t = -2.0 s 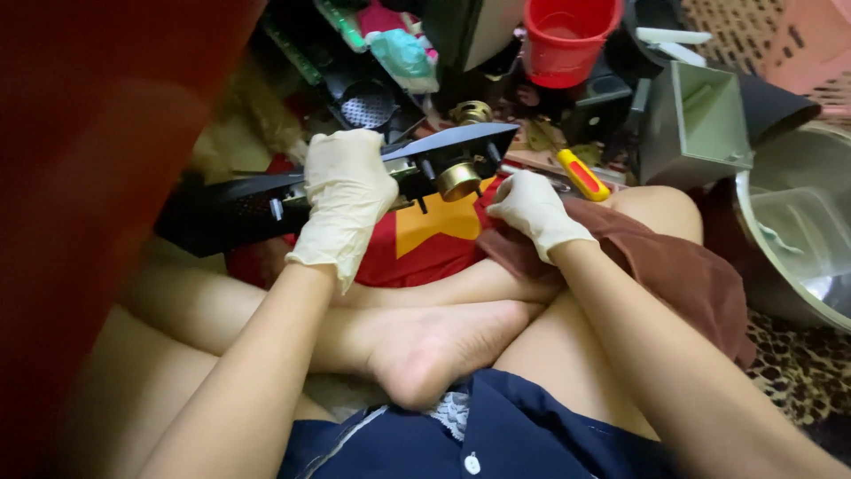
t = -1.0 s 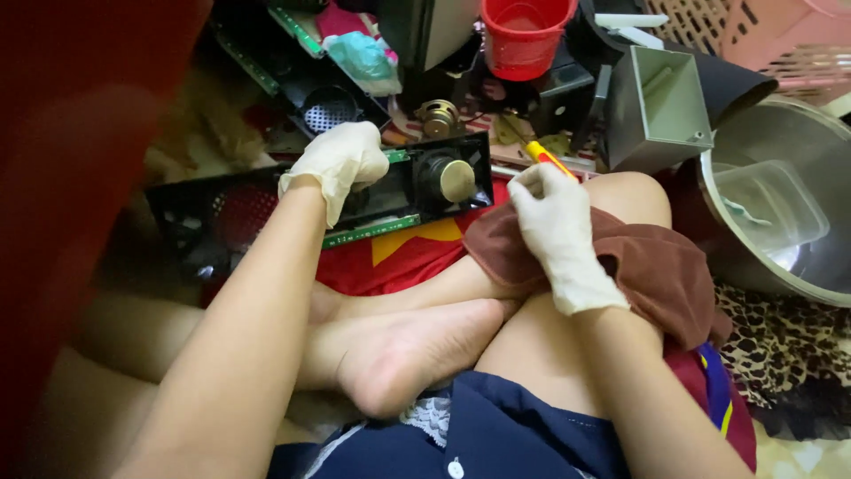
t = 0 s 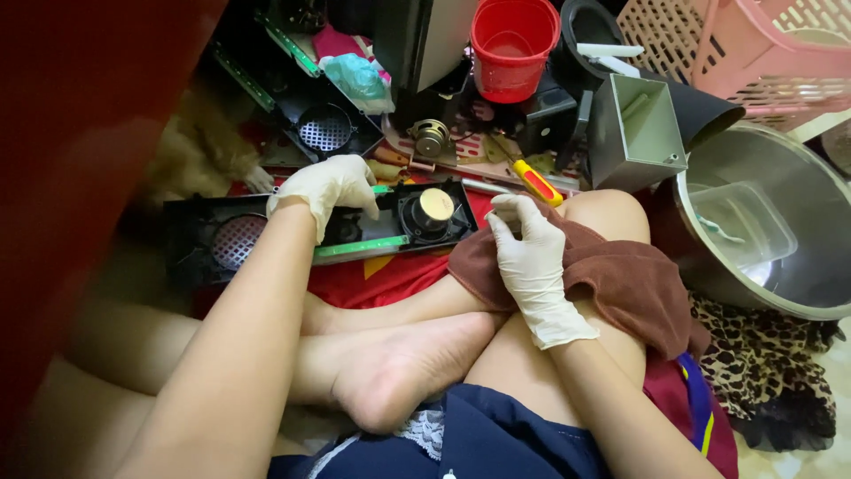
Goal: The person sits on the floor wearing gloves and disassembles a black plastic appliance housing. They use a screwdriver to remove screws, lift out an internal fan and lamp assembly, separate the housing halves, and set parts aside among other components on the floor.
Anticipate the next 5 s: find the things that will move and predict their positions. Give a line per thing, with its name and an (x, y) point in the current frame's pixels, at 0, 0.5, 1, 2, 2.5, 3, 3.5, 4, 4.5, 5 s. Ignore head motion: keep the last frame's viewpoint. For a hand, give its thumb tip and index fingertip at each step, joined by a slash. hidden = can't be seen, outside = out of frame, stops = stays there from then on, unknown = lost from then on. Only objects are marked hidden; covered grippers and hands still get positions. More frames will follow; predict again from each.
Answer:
screwdriver with yellow and red handle: (525, 170) (525, 170) (525, 170) (507, 171) (562, 163) (520, 201) (511, 209) stops
left hand: (375, 208)/(374, 193) (447, 196)/(445, 212) (425, 240)/(432, 252) (407, 245)/(408, 244) (393, 231)/(407, 242) (424, 242)/(426, 238) (406, 231)/(402, 229) (407, 242)/(402, 239) stops
right hand: (490, 221)/(491, 206) (465, 226)/(467, 218) (432, 252)/(429, 246) (517, 201)/(511, 169) (653, 119)/(632, 130) (554, 173)/(558, 174) (538, 176)/(552, 180) stops

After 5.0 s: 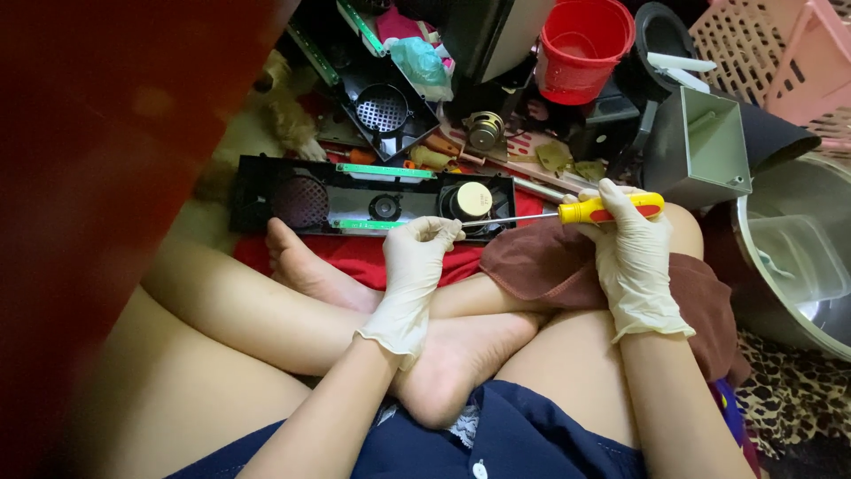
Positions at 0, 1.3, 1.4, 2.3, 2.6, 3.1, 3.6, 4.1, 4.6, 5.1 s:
screwdriver with yellow and red handle: (574, 212) (583, 188) (565, 173) (472, 151) (472, 150) (466, 146) (454, 147) (450, 143) (459, 125) (460, 121)
left hand: (462, 224)/(458, 224) (449, 244)/(417, 171) (443, 251)/(411, 167) (429, 248)/(399, 160) stops
right hand: (608, 181)/(622, 186) (618, 150)/(640, 161) (598, 137)/(626, 145) (473, 122)/(513, 112) (475, 122)/(515, 111) (471, 119)/(509, 108) (455, 126)/(490, 109) (451, 126)/(484, 107) (463, 92)/(486, 63) (457, 111)/(471, 81)

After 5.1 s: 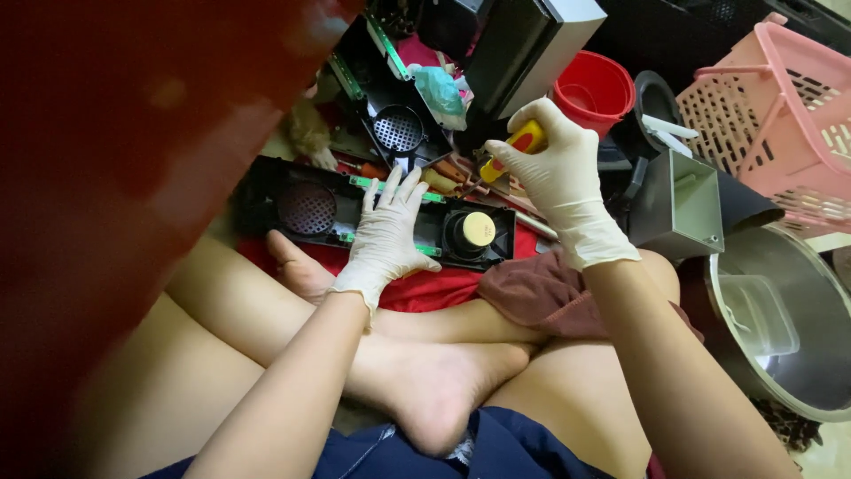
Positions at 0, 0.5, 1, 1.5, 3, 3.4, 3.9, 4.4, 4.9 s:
screwdriver with yellow and red handle: (499, 164) (501, 168) (499, 171) (502, 173) (498, 177) (489, 176) (496, 179) (498, 186) (491, 176)
right hand: (489, 151)/(508, 126) (493, 154)/(513, 129) (491, 158)/(512, 136) (497, 157)/(520, 137) (484, 173)/(511, 146) (478, 176)/(497, 143) (488, 176)/(505, 148) (496, 169)/(526, 162) (488, 171)/(506, 153)

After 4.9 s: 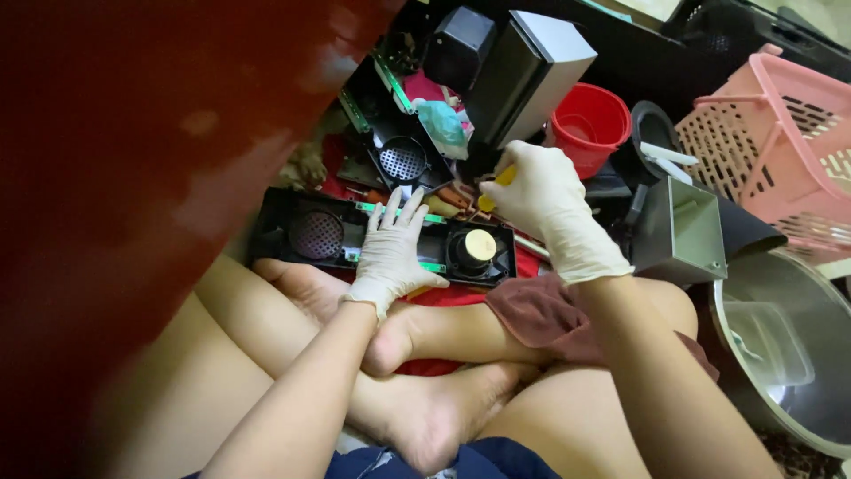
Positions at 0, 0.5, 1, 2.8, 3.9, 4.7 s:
right hand: (486, 195)/(503, 178) (496, 208)/(498, 196) (505, 212)/(495, 190) (484, 203)/(484, 177) (480, 199)/(483, 183) (491, 202)/(497, 175)

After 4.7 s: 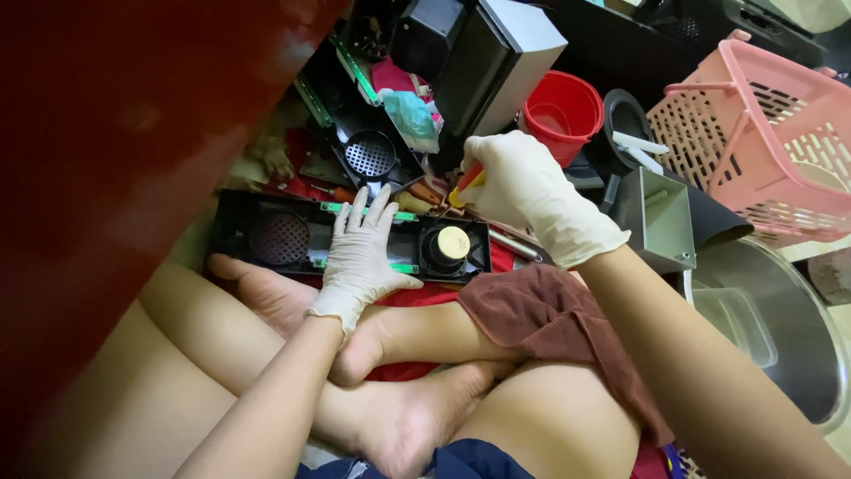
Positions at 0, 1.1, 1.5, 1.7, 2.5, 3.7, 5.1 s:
screwdriver with yellow and red handle: (460, 194) (446, 191) (466, 213) (463, 214) (475, 212) (460, 201) (542, 229)
left hand: (422, 288)/(392, 205) (421, 287)/(391, 206) (419, 287)/(391, 206) (417, 287)/(391, 206) (419, 287)/(394, 205) (419, 287)/(392, 206) (479, 266)/(478, 217)
right hand: (466, 202)/(471, 174) (446, 193)/(451, 176) (463, 225)/(475, 207) (458, 222)/(472, 202) (481, 226)/(480, 198) (457, 203)/(467, 185) (541, 247)/(544, 230)

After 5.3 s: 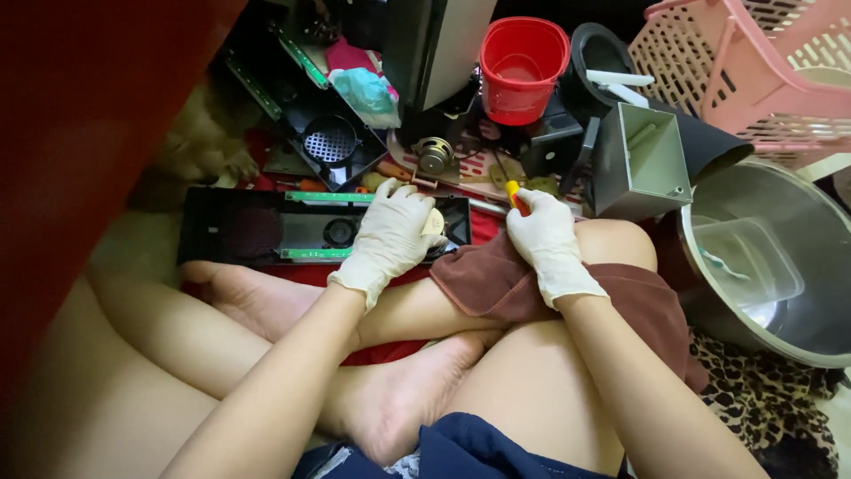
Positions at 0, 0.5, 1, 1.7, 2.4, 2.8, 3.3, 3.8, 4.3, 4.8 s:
long black plastic housing panel with round speaker: (326, 229) (322, 228) (324, 229) (350, 209) (455, 185) (454, 198) (434, 195) (415, 146) (351, 154) (345, 124)
screwdriver with yellow and red handle: (513, 192) (511, 190) hidden hidden hidden hidden hidden hidden (524, 208) (524, 208)
left hand: (440, 242)/(428, 205) (435, 244)/(424, 201) (440, 229)/(427, 175) (463, 258)/(452, 151) (322, 163)/(286, 156) (214, 162)/(272, 162) (208, 157)/(261, 169) (383, 206)/(391, 206) (411, 243)/(368, 217) (377, 223)/(354, 192)
right hand: (512, 212)/(514, 193) (505, 212)/(510, 194) (476, 167)/(477, 170) (536, 176)/(522, 201) (655, 181)/(628, 192) (670, 184)/(629, 190) (622, 185)/(596, 196) (540, 191)/(505, 207) (462, 213)/(441, 208) (450, 226)/(441, 212)

